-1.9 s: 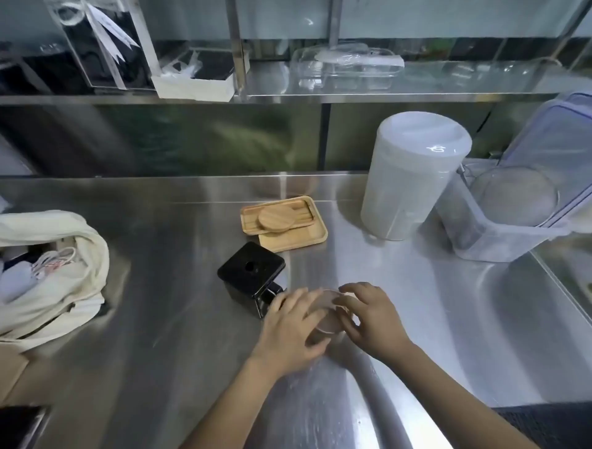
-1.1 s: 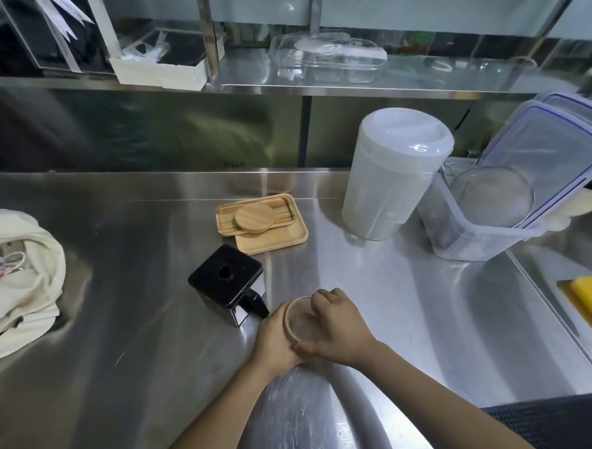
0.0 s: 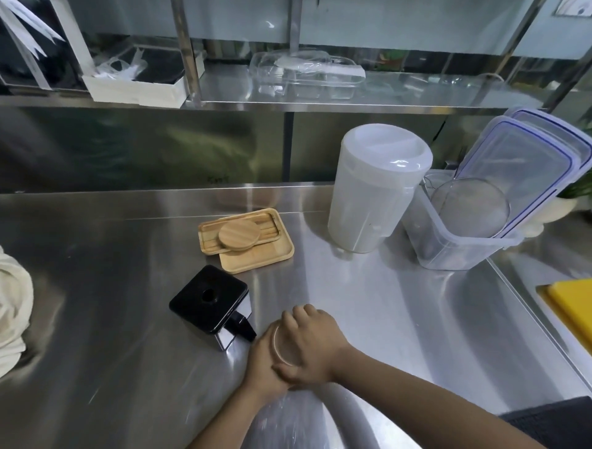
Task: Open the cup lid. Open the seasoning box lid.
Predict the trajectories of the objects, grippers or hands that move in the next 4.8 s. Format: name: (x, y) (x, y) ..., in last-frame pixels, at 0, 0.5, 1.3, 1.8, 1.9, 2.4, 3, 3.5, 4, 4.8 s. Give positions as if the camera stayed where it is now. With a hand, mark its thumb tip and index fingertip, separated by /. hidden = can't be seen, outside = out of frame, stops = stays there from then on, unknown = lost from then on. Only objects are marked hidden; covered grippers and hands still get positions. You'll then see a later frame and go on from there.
clear plastic cup: (288, 348) (290, 345) (285, 349) (285, 351) (288, 347) (290, 343) (290, 344) (280, 358) (279, 359) (286, 348)
clear round cup lid: (290, 343) (290, 341) (285, 347) (285, 350) (285, 329) (324, 310) (320, 323) (319, 329) stops
black square lid with hole: (209, 297) (209, 297) (209, 297) (209, 297) (209, 297) (209, 297) (209, 297) (205, 297) (204, 292) (318, 287)
left hand: (292, 338)/(298, 339) (294, 372)/(293, 331) (285, 333)/(296, 338) (303, 370)/(289, 337) (308, 368)/(286, 331) (305, 368)/(284, 327) (305, 368)/(286, 329) (297, 377)/(275, 336) (297, 387)/(282, 345) (304, 372)/(282, 329)
right hand: (274, 365)/(291, 326) (286, 363)/(293, 302) (280, 370)/(264, 310) (301, 366)/(263, 326) (293, 350)/(264, 307) (314, 319)/(340, 308) (329, 318)/(330, 306) (196, 330)/(222, 283) (197, 317)/(224, 280) (340, 275)/(307, 289)

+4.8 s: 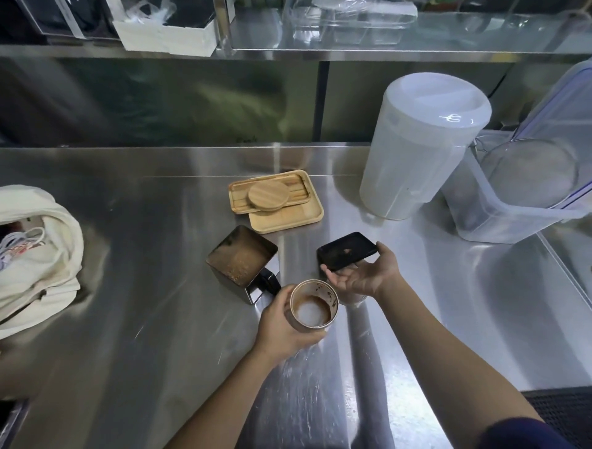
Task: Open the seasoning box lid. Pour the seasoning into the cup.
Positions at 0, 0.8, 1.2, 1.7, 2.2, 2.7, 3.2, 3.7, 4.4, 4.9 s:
clear plastic cup: (313, 306) (312, 306) (310, 308) (310, 308) (310, 296) stops
black seasoning box with handle: (244, 265) (244, 265) (244, 264) (247, 249) (315, 197) (350, 247) (342, 247) (335, 242) (328, 244) (327, 243)
black square lid with hole: (347, 251) (334, 253) (340, 252) (340, 252) (340, 252) hidden hidden hidden hidden hidden
left hand: (330, 330)/(310, 288) (331, 330)/(309, 291) (330, 329)/(314, 288) (326, 331)/(310, 291) (327, 320)/(305, 279) (333, 315)/(307, 277) stops
right hand: (371, 239)/(336, 251) (338, 229)/(332, 241) (256, 256)/(273, 269) (266, 241)/(269, 252) (344, 177)/(345, 204) (358, 246)/(382, 261) (342, 261)/(368, 262) (335, 264)/(361, 264) (332, 267)/(357, 268) (332, 267)/(352, 269)

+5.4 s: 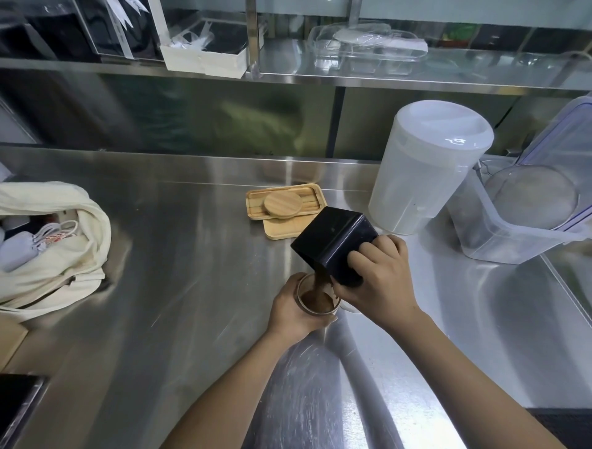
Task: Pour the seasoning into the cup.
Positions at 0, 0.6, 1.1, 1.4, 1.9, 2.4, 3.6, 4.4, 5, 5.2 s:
right hand: (340, 262)/(360, 269) (339, 267)/(360, 272) (341, 267)/(360, 272) (341, 264)/(361, 272) (342, 266)/(362, 273) (343, 263)/(361, 274) (344, 262)/(362, 273) (352, 257)/(363, 272) (347, 261)/(362, 275) (350, 262)/(363, 277)

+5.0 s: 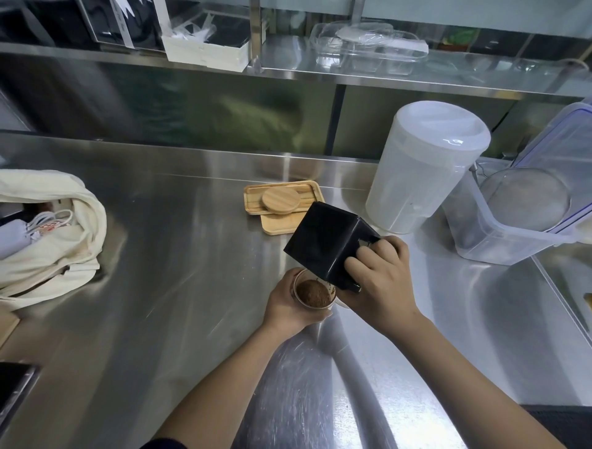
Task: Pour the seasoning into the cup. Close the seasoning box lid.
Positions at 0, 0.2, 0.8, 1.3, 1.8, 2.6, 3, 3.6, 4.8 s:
black seasoning box with handle: (330, 243) (330, 243) (322, 249) (324, 255) (327, 254) (275, 224) (264, 243) (269, 249) (269, 249)
black square lid with hole: hidden hidden hidden hidden hidden (347, 247) (347, 247) (341, 254) (293, 194)
right hand: (344, 255)/(358, 270) (347, 256)/(360, 272) (350, 256)/(359, 274) (349, 260)/(359, 279) (345, 262)/(358, 277) (289, 214)/(295, 225) (277, 236)/(289, 241) (335, 226)/(355, 224) (306, 176)/(303, 169)

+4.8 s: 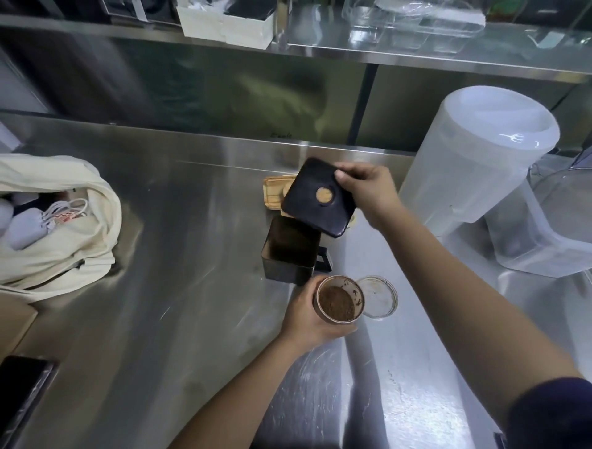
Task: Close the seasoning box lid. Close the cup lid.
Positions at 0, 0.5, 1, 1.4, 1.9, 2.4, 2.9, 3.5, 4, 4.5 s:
clear round cup lid: (376, 297) (376, 297) (376, 297) (376, 297) (376, 297) (376, 297) (381, 291) (350, 295) (340, 302) (336, 299)
black square lid with hole: (321, 196) (288, 233) (293, 239) (288, 240) (293, 238) stops
left hand: (360, 325)/(340, 276) (351, 325)/(330, 279) (351, 325)/(331, 278) (352, 321)/(332, 277) (356, 324)/(338, 277) (356, 326)/(339, 281) (354, 326)/(338, 282) (354, 328)/(335, 281) (346, 332)/(335, 287) (341, 330)/(334, 290)
right hand: (336, 175)/(332, 166) (294, 209)/(295, 205) (312, 222)/(294, 216) (284, 264)/(287, 215) (330, 213)/(334, 192) (364, 307)/(364, 266) (362, 296)/(374, 263) (334, 310)/(363, 292) (334, 326)/(328, 268) (318, 319)/(335, 280)

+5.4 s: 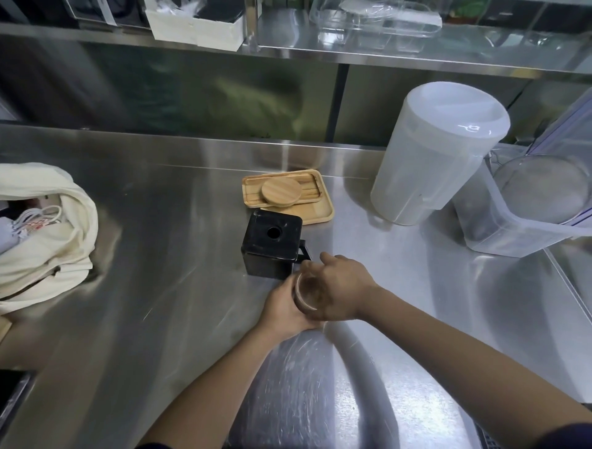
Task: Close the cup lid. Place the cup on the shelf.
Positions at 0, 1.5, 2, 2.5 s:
clear plastic cup: (311, 296) (322, 52) (292, 22) (287, 18)
clear round cup lid: (314, 290) outside outside outside
left hand: (325, 322)/(313, 277) (328, 68)/(319, 29) (297, 30)/(283, 3) (288, 41)/(278, 31)
right hand: (306, 309)/(302, 266) (318, 52)/(323, 24) (286, 19)/(297, 7) (294, 35)/(303, 31)

